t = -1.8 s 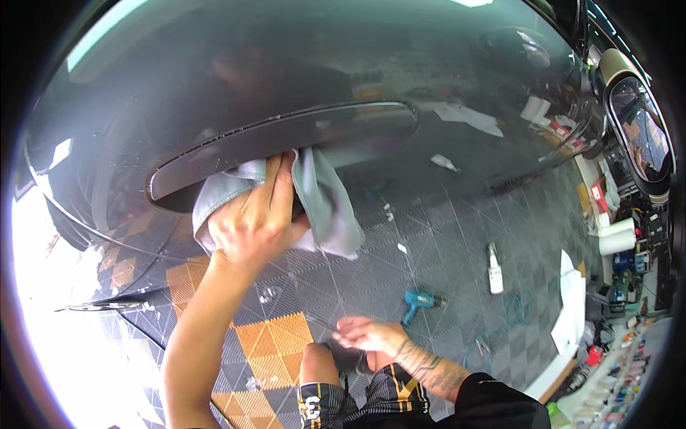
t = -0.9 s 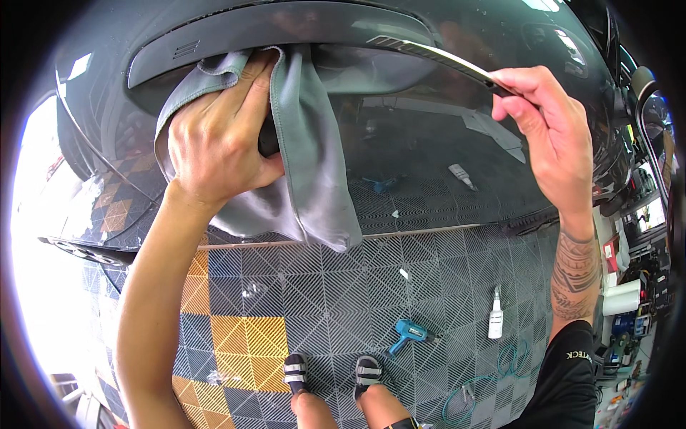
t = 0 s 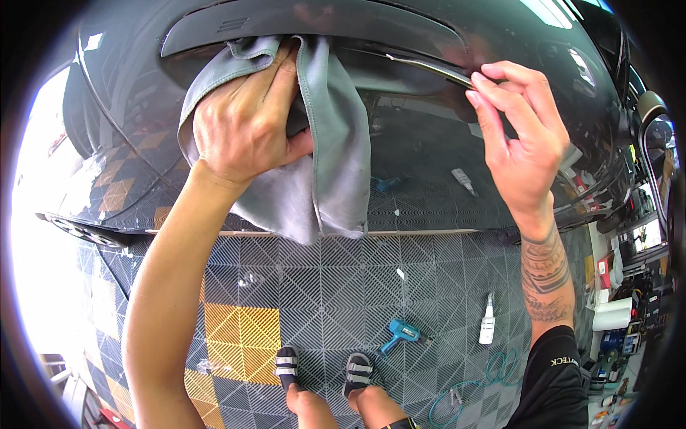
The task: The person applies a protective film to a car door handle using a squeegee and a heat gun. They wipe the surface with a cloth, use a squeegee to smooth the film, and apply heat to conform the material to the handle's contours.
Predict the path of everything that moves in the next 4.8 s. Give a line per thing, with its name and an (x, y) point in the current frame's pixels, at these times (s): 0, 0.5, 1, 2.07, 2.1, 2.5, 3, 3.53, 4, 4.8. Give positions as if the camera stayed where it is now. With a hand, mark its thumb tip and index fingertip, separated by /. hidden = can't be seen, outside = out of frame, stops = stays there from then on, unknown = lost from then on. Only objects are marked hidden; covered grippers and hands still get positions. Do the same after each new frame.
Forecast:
slim metal utility knife: (442, 71) (431, 63) (426, 73) (430, 67) (430, 68) (437, 67) (454, 71) (441, 66) stops
left hand: (317, 114)/(297, 44) (307, 119)/(294, 47) (303, 120)/(296, 48) (309, 112)/(298, 60) (309, 112)/(299, 60) (308, 111)/(295, 59) (307, 111)/(295, 55) (293, 118)/(296, 55) stops
right hand: (473, 91)/(477, 77) (463, 84)/(466, 69) (456, 99)/(459, 81) (461, 93)/(464, 78) (460, 94)/(463, 79) (467, 91)/(469, 77) (485, 97)/(488, 83) (472, 88)/(475, 74) stops

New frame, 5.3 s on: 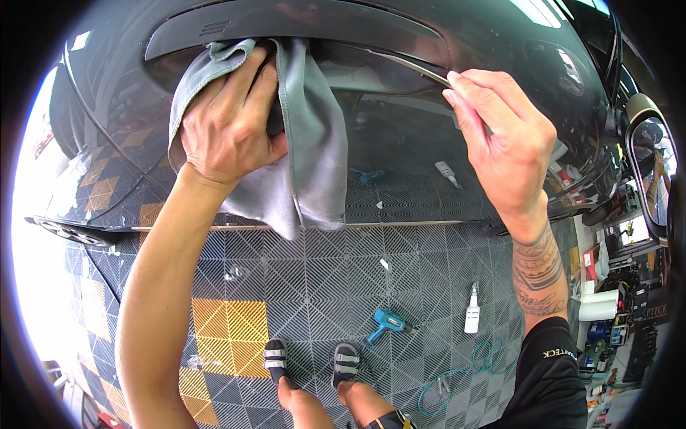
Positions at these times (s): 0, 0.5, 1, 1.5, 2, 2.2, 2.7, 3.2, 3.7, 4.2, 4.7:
slim metal utility knife: (422, 70) (435, 72) (443, 81) (448, 83) (459, 86) (466, 84) (469, 86) (484, 92) (496, 101) (506, 107) (518, 110)
right hand: (450, 97)/(453, 83) (464, 99)/(469, 83) (473, 104)/(477, 90) (476, 106)/(479, 93) (489, 108)/(491, 94) (494, 108)/(496, 94) (500, 109)/(502, 95) (514, 116)/(515, 101) (525, 128)/(529, 112) (535, 135)/(538, 119) (548, 142)/(553, 126)

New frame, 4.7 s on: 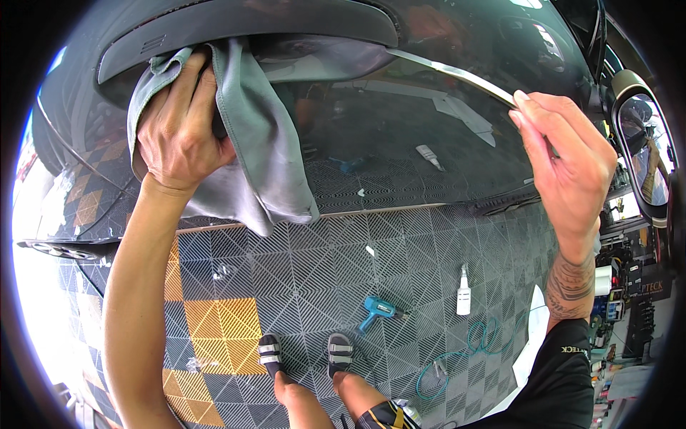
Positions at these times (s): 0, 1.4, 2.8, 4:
grey microfiber cloth: (255, 143) (265, 156) (265, 163) (258, 163)
slim metal utility knife: (481, 83) (344, 1) (363, 2) outside
left hand: (236, 105)/(213, 58) (248, 99)/(237, 52) (295, 83)/(262, 51) (281, 82)/(252, 50)
right hand: (519, 115)/(522, 97) (395, 45)/(401, 23) (404, 32)/(403, 5) (409, 45)/(422, 24)

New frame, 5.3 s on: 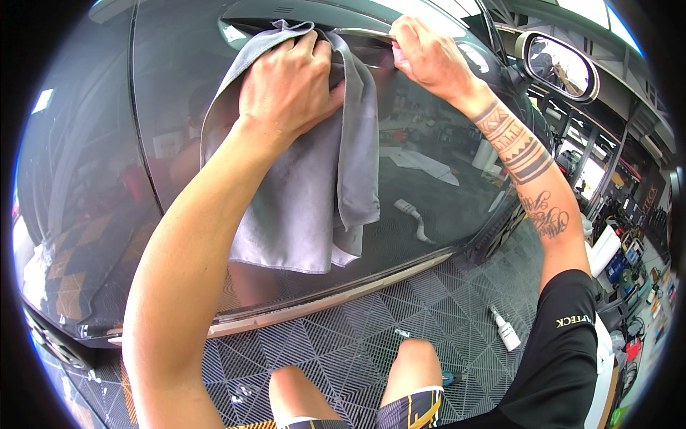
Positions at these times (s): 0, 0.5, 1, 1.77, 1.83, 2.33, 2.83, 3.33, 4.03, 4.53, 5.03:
slim metal utility knife: (370, 33) (372, 26) (390, 9) (367, 17) (363, 18) (366, 29) (471, 25) (445, 68) (445, 57) (417, 40) (436, 79)
right hand: (396, 48)/(397, 37) (396, 47)/(402, 36) (403, 38)/(408, 29) (395, 43)/(398, 27) (395, 43)/(398, 27) (395, 44)/(400, 33) (444, 24)/(445, 34) (454, 55)/(444, 67) (449, 46)/(444, 58) (422, 23)/(419, 39) (432, 94)/(423, 87)

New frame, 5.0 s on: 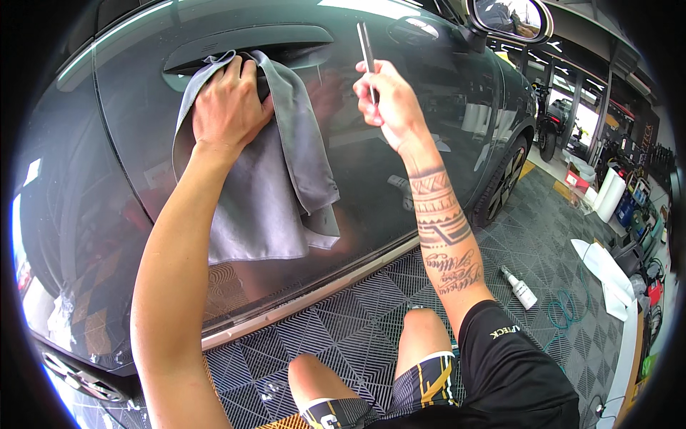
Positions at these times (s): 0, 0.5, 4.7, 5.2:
grey microfiber cloth: (268, 167) (270, 166) (236, 240) (231, 198)
slim metal utility knife: (368, 59) (378, 75) hidden hidden
left hand: (272, 87)/(248, 70) (272, 88)/(246, 75) (227, 138)/(207, 111) (220, 162)/(210, 123)
right hand: (367, 75)/(358, 70) (377, 96)/(362, 93) outside outside

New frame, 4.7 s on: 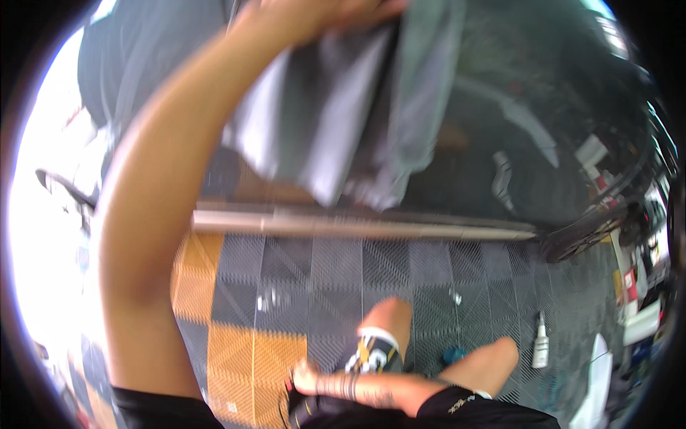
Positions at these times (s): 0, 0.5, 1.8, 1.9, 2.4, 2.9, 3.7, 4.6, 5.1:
grey microfiber cloth: (343, 107) (371, 51) (367, 56) (380, 55) (451, 63) (450, 53) stops
left hand: outside (379, 5)/outside (378, 0)/outside outside outside outside outside stops
right hand: (296, 376)/(298, 374) (286, 361)/(291, 358) (278, 361)/(282, 358) (276, 357)/(280, 355) (304, 325)/(301, 326) unknown

